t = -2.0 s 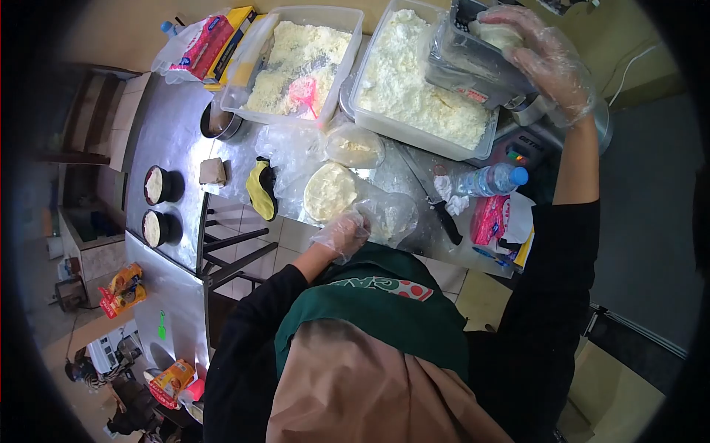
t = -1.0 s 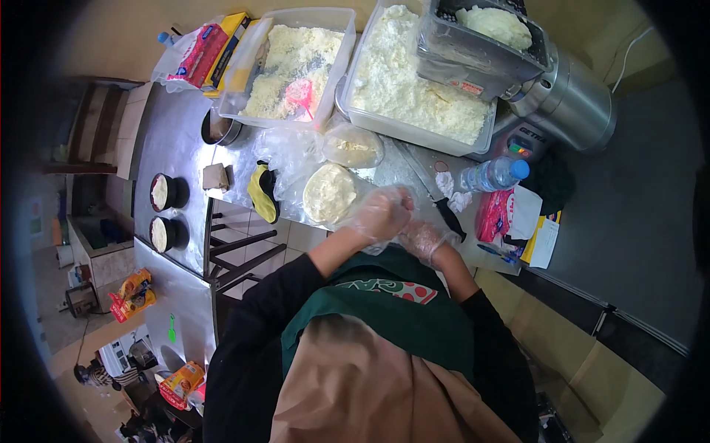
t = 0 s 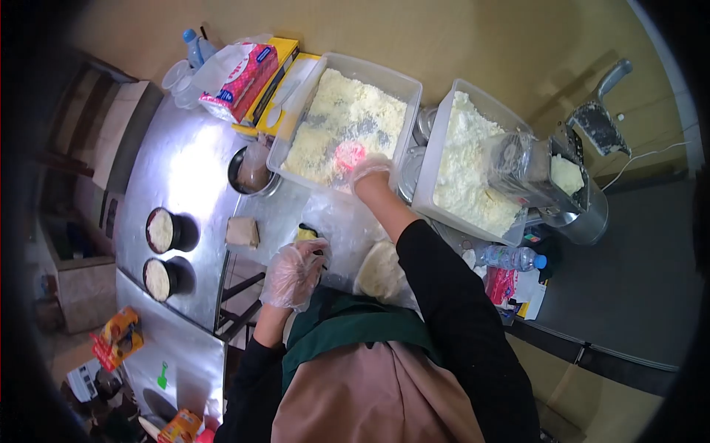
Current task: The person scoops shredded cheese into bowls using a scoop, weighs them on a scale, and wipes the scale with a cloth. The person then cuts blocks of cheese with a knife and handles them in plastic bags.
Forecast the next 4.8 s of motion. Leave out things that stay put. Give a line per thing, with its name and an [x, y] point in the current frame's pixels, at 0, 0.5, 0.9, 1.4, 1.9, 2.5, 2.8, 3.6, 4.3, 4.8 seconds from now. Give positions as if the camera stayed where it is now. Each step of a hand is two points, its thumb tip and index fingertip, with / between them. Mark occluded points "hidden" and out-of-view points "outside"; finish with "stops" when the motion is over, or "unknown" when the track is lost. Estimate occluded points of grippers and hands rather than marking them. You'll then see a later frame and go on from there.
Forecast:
pink plastic scoop: [352, 156] [345, 126] [366, 167] [507, 210] [484, 182] [488, 123] [474, 180] [478, 182] hidden hidden
left hand: [321, 261]/[325, 248] [313, 193]/[318, 177] [324, 191]/[330, 172] [322, 190]/[330, 171] [322, 190]/[330, 172] [323, 190]/[328, 173] [323, 191]/[329, 173] [323, 190]/[330, 175] [355, 236]/[358, 210] [364, 320]/[365, 301]
right hand: [359, 171]/[365, 173] [363, 149]/[369, 141] [392, 185]/[390, 164] [502, 229]/[511, 233] [471, 193]/[474, 200] [479, 137]/[486, 141] [477, 214]/[488, 201] [478, 207]/[488, 203] [476, 198]/[482, 172] [461, 152]/[456, 143]

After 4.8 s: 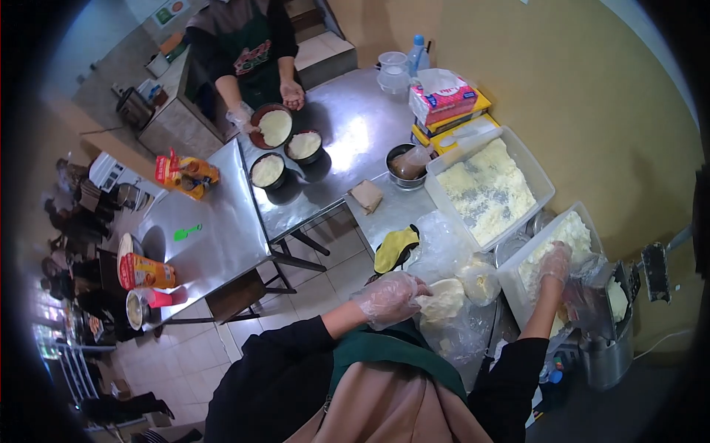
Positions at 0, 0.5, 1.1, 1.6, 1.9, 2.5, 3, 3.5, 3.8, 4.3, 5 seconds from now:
left hand: [417, 308]/[430, 294] [425, 319]/[438, 306] [418, 313]/[429, 300] [418, 317]/[429, 304] [419, 321]/[429, 309] [412, 323]/[422, 311] [388, 283]/[401, 269] [350, 234]/[361, 224] [350, 224]/[361, 214] [365, 225]/[378, 218] [338, 222]/[349, 212]
right hand: [554, 251]/[555, 243] [553, 254]/[554, 252] [547, 271]/[552, 260] [545, 276]/[551, 261] [544, 277]/[548, 261] [542, 274]/[545, 263] [554, 278]/[560, 267] [556, 277]/[560, 266] [556, 282]/[560, 272] [528, 290]/[533, 281] [485, 274]/[489, 267]

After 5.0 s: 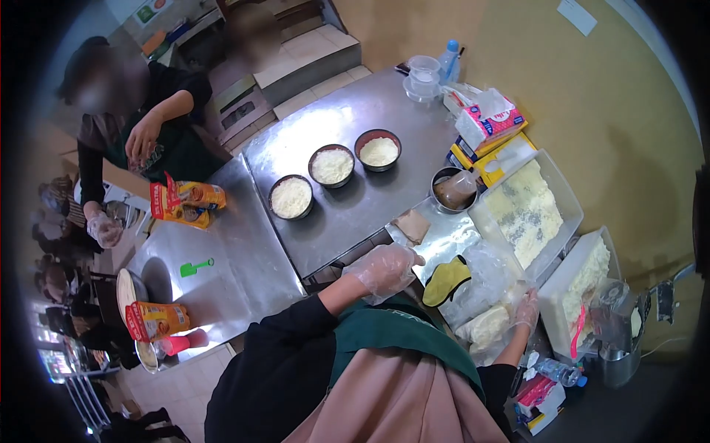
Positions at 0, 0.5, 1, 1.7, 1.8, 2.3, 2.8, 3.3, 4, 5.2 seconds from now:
metal grater press lever: [669, 288] [669, 288] [669, 288] [669, 288] [669, 288] [664, 298] [660, 330] [652, 335] hidden hidden
left hand: [410, 277]/[418, 263] [396, 276]/[403, 260] [431, 320]/[436, 303] [449, 364]/[455, 349] [454, 368]/[461, 353] [464, 367]/[470, 353] [479, 369]/[486, 355] [524, 368]/[539, 355] unknown
right hand: [524, 297]/[526, 289] [515, 278]/[518, 271] [556, 295]/[556, 287] [645, 273]/[650, 262] [671, 261]/[673, 254] unknown

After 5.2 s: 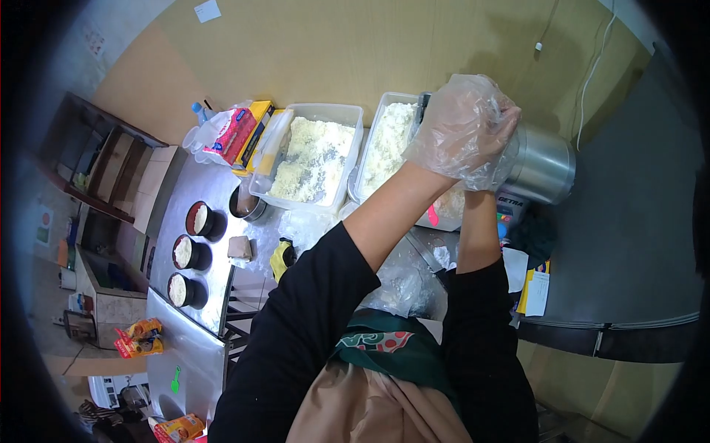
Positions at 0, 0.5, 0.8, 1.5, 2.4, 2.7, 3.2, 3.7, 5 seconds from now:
metal grater press lever: hidden [435, 94] [436, 95] [443, 96] [440, 94] [440, 95] [440, 96] [443, 96] [445, 106]
left hand: [513, 115]/[504, 113] [512, 125]/[500, 127] [510, 131]/[499, 128] [508, 139]/[499, 132] [508, 146]/[493, 106] [508, 151]/[497, 124] [506, 153]/[496, 133] [500, 157]/[493, 139] [394, 233]/[398, 194]
right hand: [489, 105]/[483, 102] [491, 112]/[484, 111] [489, 116]/[481, 115] [485, 128]/[476, 126] [481, 137]/[470, 137] [478, 139]/[468, 139] [476, 144]/[464, 145] [473, 147]/[461, 149] [476, 98]/[457, 108]

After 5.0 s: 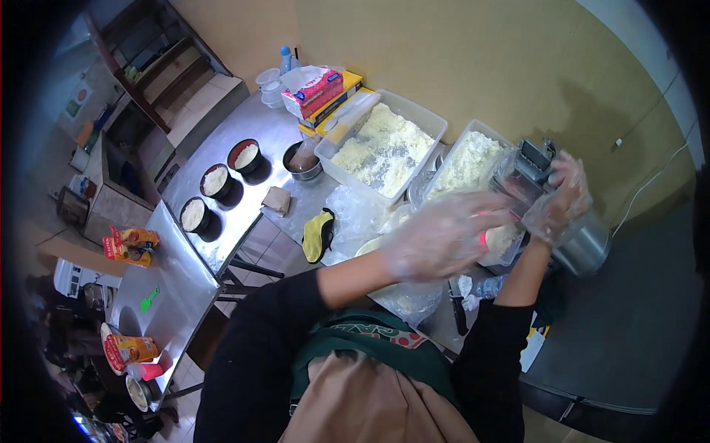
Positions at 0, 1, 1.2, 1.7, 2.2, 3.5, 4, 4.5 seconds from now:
pink plastic scoop: [483, 236] [483, 236] [483, 236] [483, 236] [483, 236] [462, 214] [424, 135] [411, 137]
black and red bowl of cheese: [245, 157] [245, 157] [245, 157] [245, 157] [244, 157] [274, 129] [276, 133] [273, 150]
metal grater press lever: [546, 162] [558, 163] [575, 156] [626, 153] [583, 119] stops
left hand: [484, 248]/[504, 217] [307, 261]/[306, 247] [284, 237]/[283, 225] [250, 180]/[255, 184] [241, 168]/[246, 173] [257, 143]/[262, 141] [254, 146]/[260, 148] [256, 174]/[252, 165]
right hand: [575, 169]/[556, 168] [591, 151]/[572, 157] [614, 129]/[604, 131] [644, 114]/[649, 109] [576, 91]/[585, 102] [449, 229]/[471, 220] [412, 151]/[426, 145] [407, 141]/[413, 149]

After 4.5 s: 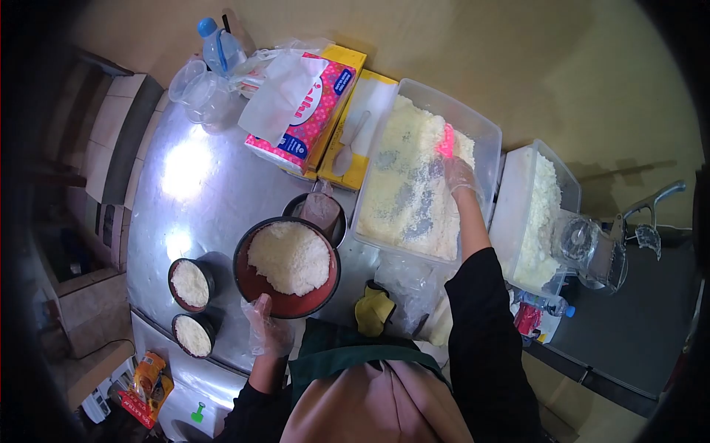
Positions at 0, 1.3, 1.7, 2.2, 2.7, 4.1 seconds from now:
pink plastic scoop: [446, 144] [446, 189] [419, 111] [408, 132] [406, 174] [442, 180]
black and red bowl of cheese: [287, 266] [405, 195] [353, 224] [349, 219] [348, 209] [353, 197]
left hand: [275, 304]/[259, 292] [374, 207]/[357, 192] [313, 249]/[312, 238] [310, 244]/[314, 235] [314, 233]/[316, 223] [323, 219]/[324, 209]
right hand: [448, 158]/[451, 163] [472, 229]/[475, 202] [436, 131]/[437, 129] [427, 148]/[431, 151] [426, 191]/[424, 187] [456, 201]/[458, 197]

